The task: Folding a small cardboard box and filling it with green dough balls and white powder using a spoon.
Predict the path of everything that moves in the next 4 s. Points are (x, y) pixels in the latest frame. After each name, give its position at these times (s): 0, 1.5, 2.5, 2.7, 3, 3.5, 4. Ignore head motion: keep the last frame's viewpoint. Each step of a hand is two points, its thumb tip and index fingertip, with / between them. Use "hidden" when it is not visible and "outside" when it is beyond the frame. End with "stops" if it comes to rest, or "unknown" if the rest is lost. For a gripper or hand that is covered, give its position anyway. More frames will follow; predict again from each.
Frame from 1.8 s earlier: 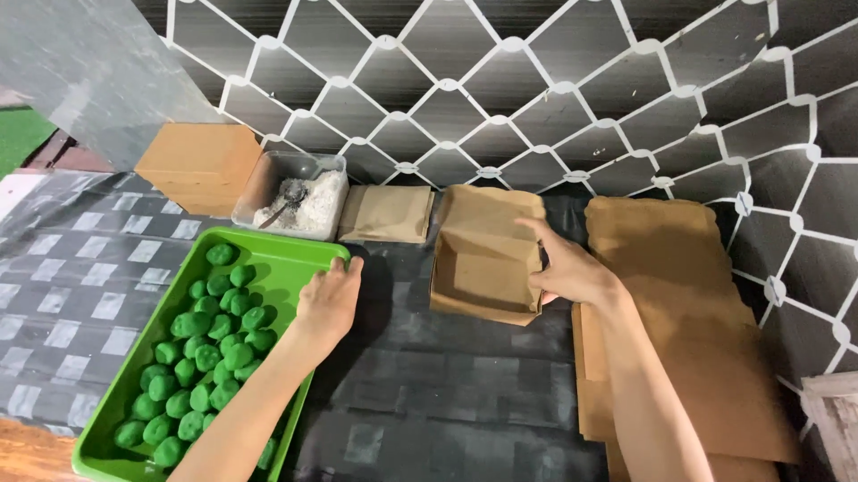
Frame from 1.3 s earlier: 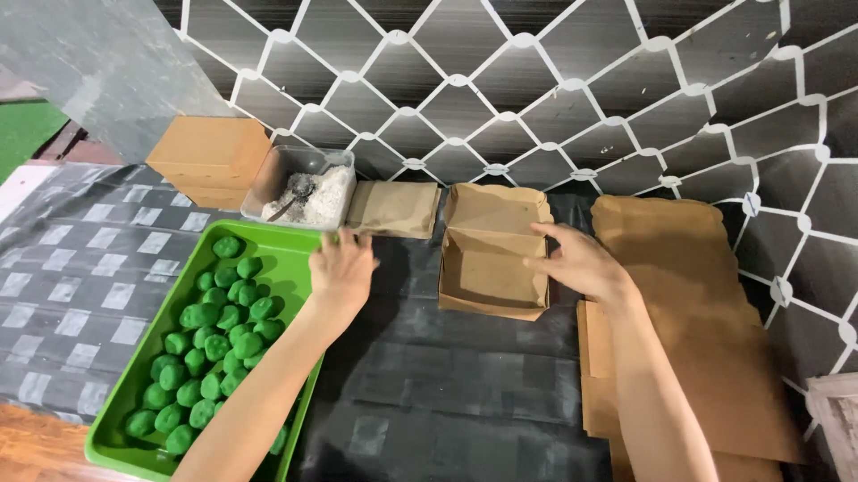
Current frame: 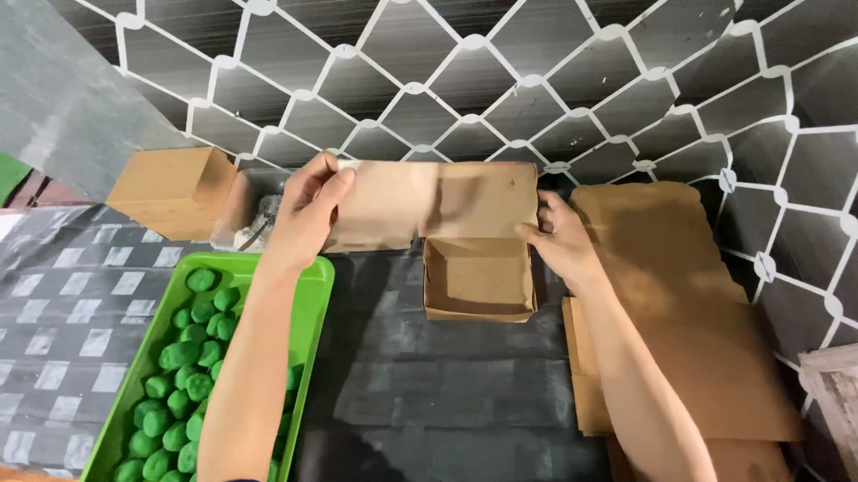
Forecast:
brown paper liner sheet: (383, 201) (476, 277) (469, 283) (469, 280) (472, 279) (466, 283) (472, 292)
left hand: (347, 176)/(344, 197) (430, 238)/(418, 237) (417, 244)/(417, 236) (432, 242)/(421, 236) (434, 241)/(421, 237) (438, 246)/(422, 240) (428, 240)/(418, 243)
right hand: (512, 226)/(522, 194) (488, 252)/(494, 253) (489, 274)/(484, 278) (457, 288)/(460, 288) (428, 296)/(445, 292) (426, 273)/(451, 277) (428, 273)/(431, 272)

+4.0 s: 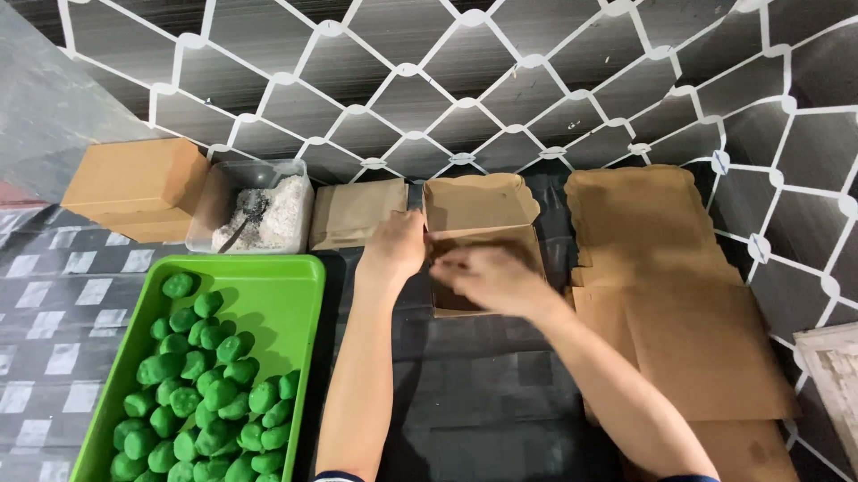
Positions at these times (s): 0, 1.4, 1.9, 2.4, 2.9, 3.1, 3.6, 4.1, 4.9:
brown paper liner sheet: (480, 288) (498, 271) (488, 281) stops
green dough ball: (178, 285) hidden hidden hidden (152, 279) (95, 224) (469, 241) (463, 263) hidden
left hand: (426, 233)/(415, 236) (500, 290)/(510, 281) (253, 187)/(264, 174) (209, 291)/(195, 283) (167, 282)/(169, 285) (109, 223)/(97, 201) (472, 257)/(472, 212) (465, 278)/(471, 259) (435, 265)/(442, 267)
right hand: (432, 270)/(433, 268) (503, 194)/(529, 183) (528, 202)/(522, 192) (507, 204)/(535, 191) (510, 211)/(532, 199) (508, 212)/(527, 194) (510, 209)/(528, 196) (505, 209)/(527, 198) (503, 206)/(531, 192)

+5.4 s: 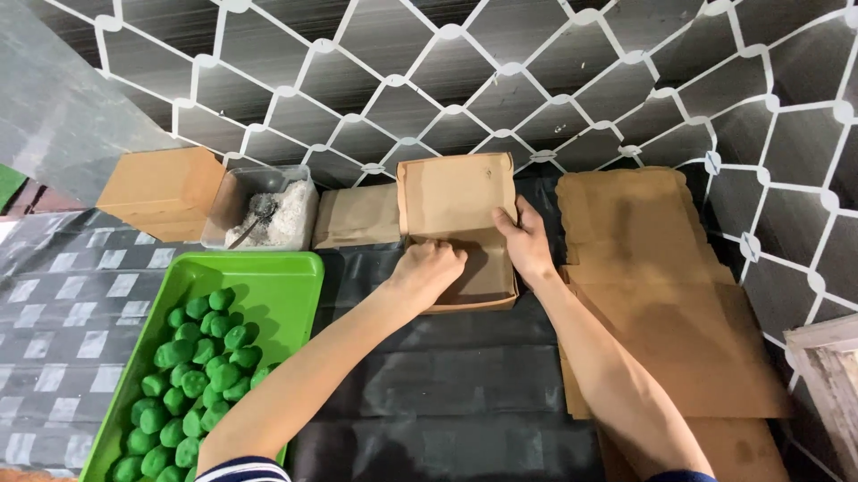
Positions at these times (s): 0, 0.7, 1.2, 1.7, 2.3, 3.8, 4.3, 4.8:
green dough ball: (220, 299) (220, 299) (220, 299) (220, 299) hidden (439, 262) (447, 263) (453, 264)
left hand: (434, 268)/(445, 269) (433, 260)/(436, 269) (413, 254)/(433, 262) (408, 267)/(417, 271) (356, 269)/(365, 268) (440, 278)/(451, 255) (444, 268)/(455, 267) (443, 258)/(445, 263)
right hand: (484, 205)/(511, 191) (488, 207)/(503, 188) (488, 208)/(486, 196) stops

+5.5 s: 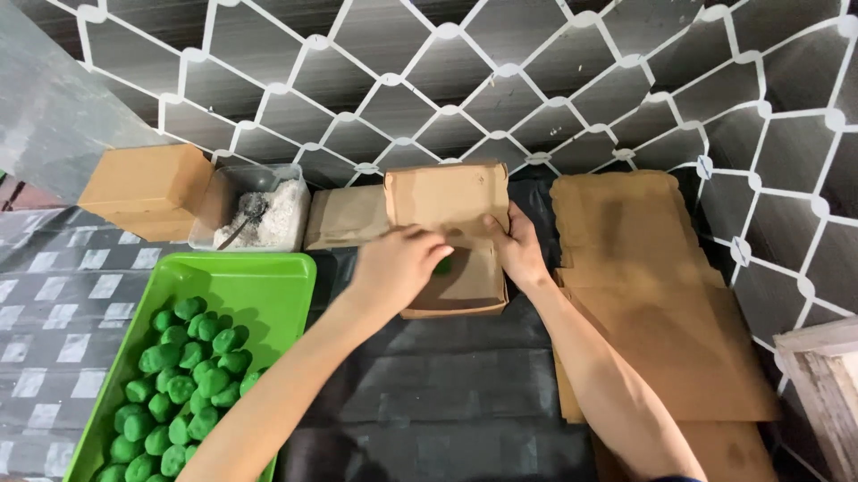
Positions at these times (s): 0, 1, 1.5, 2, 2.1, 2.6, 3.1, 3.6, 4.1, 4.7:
green dough ball: (229, 340) (232, 341) (357, 290) (463, 265) (472, 263) (465, 263) stops
green dough ball: (162, 320) (162, 320) (162, 320) (162, 320) (162, 320) (162, 320) (162, 320) (162, 320) (193, 308) (252, 287)
left hand: (447, 250)/(440, 248) (241, 347)/(242, 325) (364, 304)/(376, 283) (474, 276)/(467, 260) (467, 272)/(469, 260) (441, 265)/(453, 260) (447, 265)/(455, 266) (304, 234)/(330, 234) (190, 312)/(206, 295) (230, 298)/(253, 270)

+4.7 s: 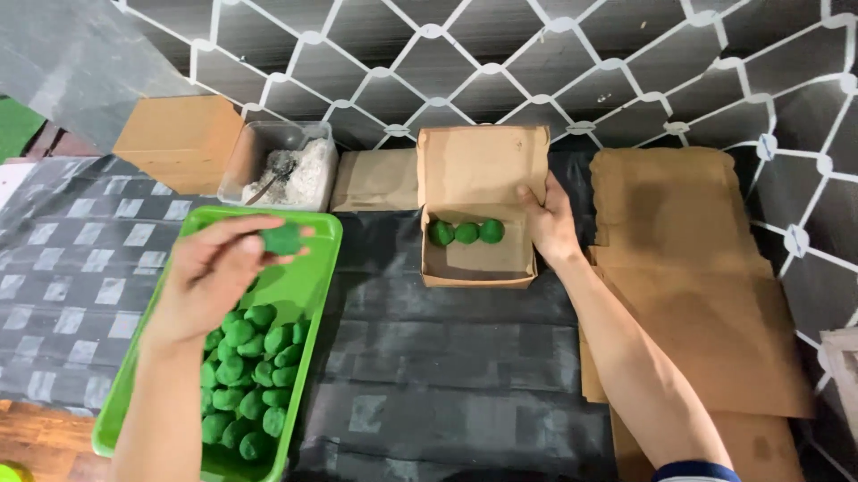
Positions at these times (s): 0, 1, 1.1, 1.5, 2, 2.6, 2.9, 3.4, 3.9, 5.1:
green dough ball: (280, 240) (513, 231) (517, 233) stops
green dough ball: (240, 255) (240, 255) (240, 255) (240, 255) (240, 255) (240, 255) (240, 255) (240, 255) (215, 229) (451, 243)
left hand: (259, 250)/(281, 224) (500, 244)/(505, 225) (503, 242)/(510, 224) (482, 235)/(497, 233) (486, 232)/(504, 229) (480, 218)/(487, 216) (516, 280)/(492, 261) (512, 268)/(485, 250) (236, 223)/(222, 229) (439, 252)/(447, 243)
right hand: (521, 186)/(521, 166) (520, 182)/(517, 167) (521, 184)/(517, 168) (520, 183)/(516, 170) (522, 184)/(518, 168) (517, 185)/(513, 176) (510, 183)/(508, 178) (500, 187)/(504, 186) (512, 191)/(506, 179) (505, 190)/(506, 187)

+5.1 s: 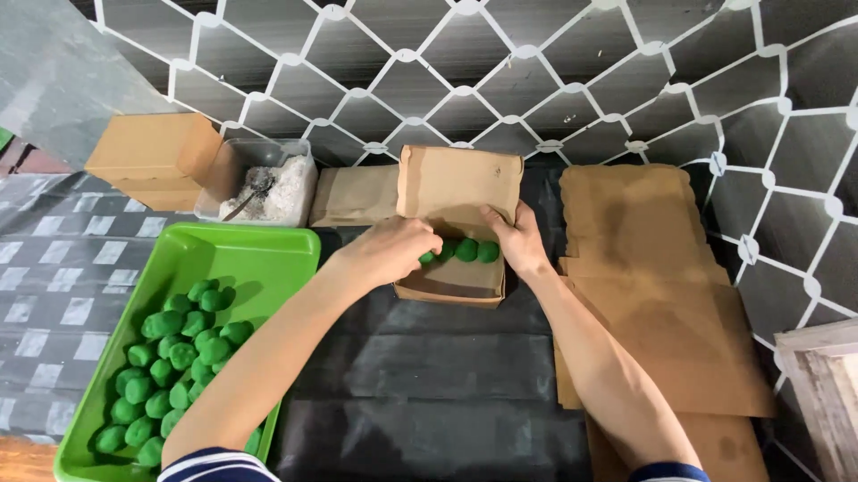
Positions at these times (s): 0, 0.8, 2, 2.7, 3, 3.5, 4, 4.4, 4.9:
left hand: (415, 265)/(423, 256) (397, 256)/(407, 258) (406, 265)/(414, 263) (400, 254)/(412, 256) (397, 256)/(406, 262) (407, 240)/(418, 240) (291, 246)/(292, 257) (238, 294)/(238, 273) (211, 292)/(223, 289)

